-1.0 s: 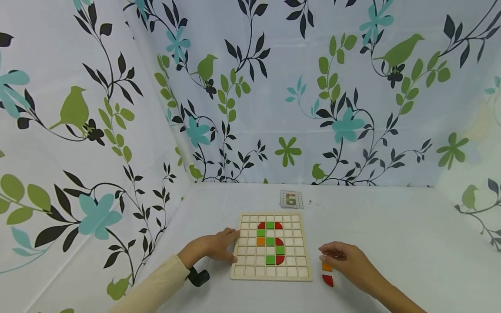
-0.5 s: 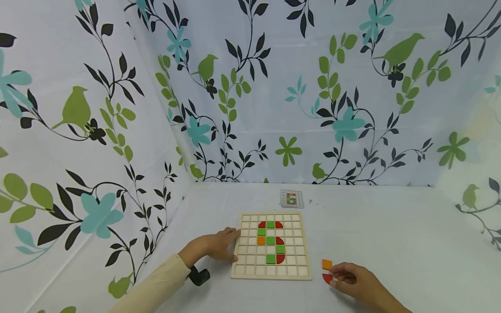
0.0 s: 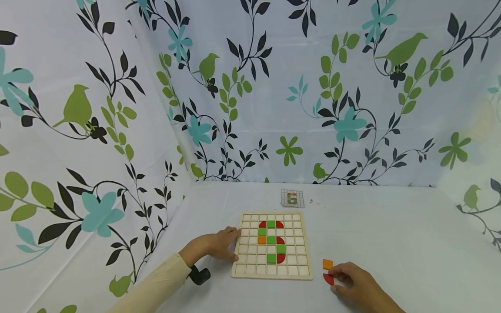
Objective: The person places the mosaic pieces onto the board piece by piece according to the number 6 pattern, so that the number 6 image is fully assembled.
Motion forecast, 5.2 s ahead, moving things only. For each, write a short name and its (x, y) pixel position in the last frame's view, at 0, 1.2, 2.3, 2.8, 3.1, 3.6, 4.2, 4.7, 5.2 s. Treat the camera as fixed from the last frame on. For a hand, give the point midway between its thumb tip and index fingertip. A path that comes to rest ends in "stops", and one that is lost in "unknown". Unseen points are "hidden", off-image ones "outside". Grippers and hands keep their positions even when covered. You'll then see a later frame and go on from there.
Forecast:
red quarter-circle mosaic tile: (329, 279) (309, 264) (263, 257) stops
right hand: (325, 280) (305, 266) (259, 260) (257, 260) (256, 260) (256, 261) (255, 259) (255, 260) (263, 253)

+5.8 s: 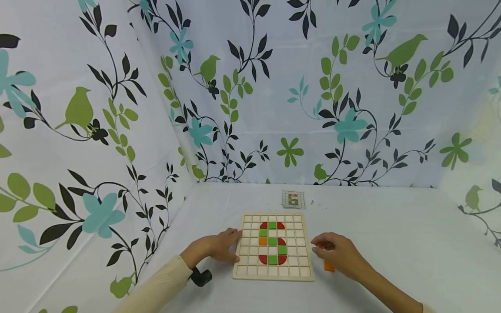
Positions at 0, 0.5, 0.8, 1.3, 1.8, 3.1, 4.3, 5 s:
orange square mosaic tile: (329, 266) (329, 266) (329, 265) (329, 267) (318, 255) (269, 250) (264, 249) (262, 250)
right hand: (308, 246) (325, 265) (322, 266) (322, 267) (313, 256) (262, 251) (258, 250) (256, 251)

